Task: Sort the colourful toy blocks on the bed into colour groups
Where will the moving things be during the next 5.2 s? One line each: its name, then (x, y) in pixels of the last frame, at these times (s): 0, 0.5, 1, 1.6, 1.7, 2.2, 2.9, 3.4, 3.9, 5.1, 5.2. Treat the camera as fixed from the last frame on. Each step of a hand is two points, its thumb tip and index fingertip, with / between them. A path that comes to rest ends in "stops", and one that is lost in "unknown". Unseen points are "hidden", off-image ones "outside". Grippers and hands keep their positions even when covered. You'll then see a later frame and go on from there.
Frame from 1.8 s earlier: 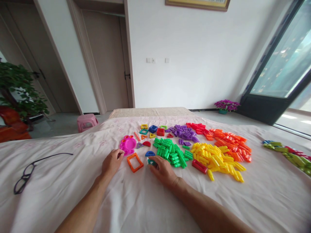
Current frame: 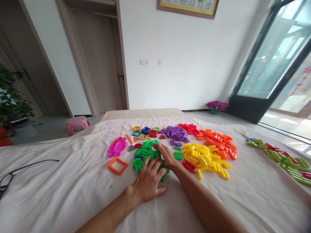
pile of green blocks: (147, 156) (134, 155) (97, 168) (95, 171) (95, 171) (95, 169) (71, 180) (76, 181) stops
pile of yellow blocks: (204, 159) (204, 159) (204, 159) (204, 159) (204, 159) (204, 159) (204, 159) (204, 159) (202, 159) (139, 161) (134, 160)
orange square frame: (118, 166) (118, 166) (76, 172) (73, 173) (73, 173) (73, 173) (61, 180) stops
left hand: (167, 188)/(168, 170) (151, 166)/(152, 159) (111, 168)/(115, 158) (164, 157)/(162, 146) (164, 153)/(162, 145) (133, 148)/(134, 146) (110, 161)/(113, 157) (136, 168)/(138, 160) (135, 168)/(138, 160) (165, 205)/(172, 192) (165, 202)/(170, 187)
right hand: (159, 144)/(153, 146) (162, 146)/(159, 148) (161, 146)/(158, 148) (168, 142)/(164, 140) (167, 142)/(163, 141) (166, 143)/(162, 142) (164, 146)/(160, 145) (173, 142)/(169, 141) (214, 152)/(211, 150) (148, 150)/(143, 153) (150, 147)/(145, 151)

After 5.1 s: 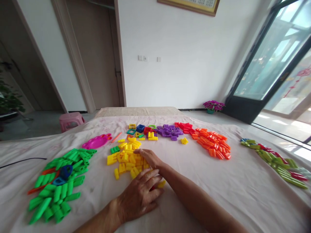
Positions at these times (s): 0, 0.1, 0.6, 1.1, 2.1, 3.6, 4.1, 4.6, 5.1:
pile of green blocks: (61, 181) (61, 181) (61, 181) (50, 185) (60, 172) stops
pile of yellow blocks: (131, 160) (126, 160) (116, 156) (114, 151) (91, 162) (87, 166) stops
pile of purple blocks: (170, 131) (170, 131) (170, 131) (170, 131) (170, 131) (166, 132) (149, 148) stops
left hand: (156, 205)/(163, 192) (156, 202)/(162, 187) (130, 170)/(134, 164) (99, 169)/(102, 165) (127, 151)/(131, 147) (133, 156)/(135, 150) (134, 153)/(134, 144) (134, 153)/(134, 144) (146, 165)/(145, 146)
right hand: (141, 149)/(136, 152) (144, 146)/(139, 150) (150, 145)/(148, 149) (150, 146)/(148, 150) (151, 145)/(149, 148) (167, 134)/(166, 134) (170, 126)/(169, 126) (159, 127)/(157, 130) (149, 130)/(147, 132)

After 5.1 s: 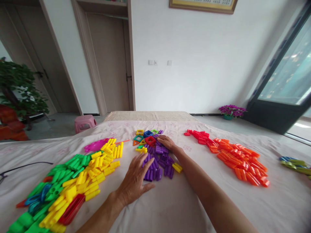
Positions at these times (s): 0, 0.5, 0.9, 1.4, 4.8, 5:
pile of purple blocks: (156, 161) (139, 175) (124, 176) (88, 174) (61, 201) (61, 201)
red magnetic tile cube: (150, 140) (123, 156) (122, 154) stops
left hand: (153, 184)/(153, 159) (158, 198)/(162, 177) (142, 185)/(147, 178) (97, 189)/(106, 181) (13, 164)/(15, 166) (76, 152)/(79, 150)
right hand: (157, 139)/(156, 140) (138, 151)/(134, 152) (128, 157)/(128, 161) (113, 159)/(109, 159) (152, 159)/(148, 158) (152, 160)/(148, 158)

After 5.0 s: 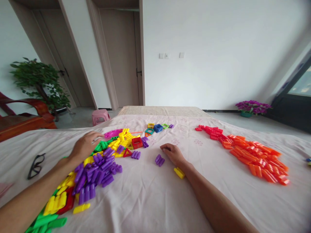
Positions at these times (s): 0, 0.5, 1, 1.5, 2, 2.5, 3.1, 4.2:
teal square tile: (150, 131) (150, 131) (150, 131) (150, 131) (150, 131) (150, 131) hidden (156, 162)
yellow triangle tile: hidden hidden (136, 143) (140, 137) (144, 133) (147, 130) (153, 135) (146, 157)
left hand: (101, 138)/(103, 138) (126, 155)/(129, 151) (133, 139)/(132, 143) (149, 133)/(147, 130) (151, 136)/(149, 132) (147, 130)/(146, 127) (154, 137)/(152, 134) (152, 160)/(149, 159)
right hand: (164, 150)/(160, 149) (165, 150)/(160, 149) (165, 150)/(160, 148) (165, 150)/(160, 149) (164, 150)/(160, 149) (164, 150)/(159, 148) (164, 150)/(159, 149) (165, 136)/(164, 126)

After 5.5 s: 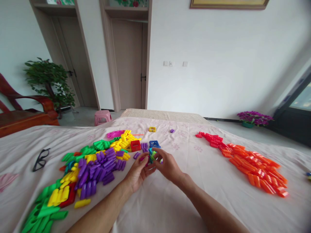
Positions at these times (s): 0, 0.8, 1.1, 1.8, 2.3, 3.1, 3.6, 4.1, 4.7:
teal square tile: (151, 154) (153, 158) (152, 161) hidden hidden hidden hidden hidden hidden
lime green square tile: (154, 156) (153, 167) (145, 166) (153, 161) (151, 164) (242, 158) hidden hidden hidden
left hand: (149, 158)/(148, 154) (150, 163)/(148, 158) (145, 161)/(144, 156) (149, 158)/(146, 156) (144, 155)/(148, 154) (148, 163)/(146, 160) (149, 164)/(147, 160) (145, 174)/(150, 176) (148, 188)/(151, 194)
right hand: (157, 161)/(152, 149) (155, 161)/(151, 151) (158, 155)/(154, 153) (151, 162)/(151, 152) (153, 166)/(149, 155) (224, 148)/(228, 149) unknown

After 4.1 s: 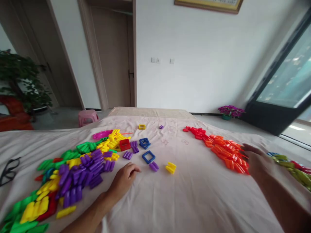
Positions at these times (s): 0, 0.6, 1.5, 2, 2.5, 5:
pile of green blocks: (49, 170) (49, 170) (49, 170) (2, 224) (7, 223) (90, 151)
pile of purple blocks: (82, 175) (82, 175) (82, 175) (85, 173) (97, 172) (117, 163)
red magnetic tile cube: (125, 144) (124, 142) (132, 142) stops
left hand: (135, 172)/(140, 173) (138, 185)/(142, 190) (126, 164)/(131, 156) (73, 183)/(79, 176) (85, 183)/(86, 165) (136, 189)/(146, 180)

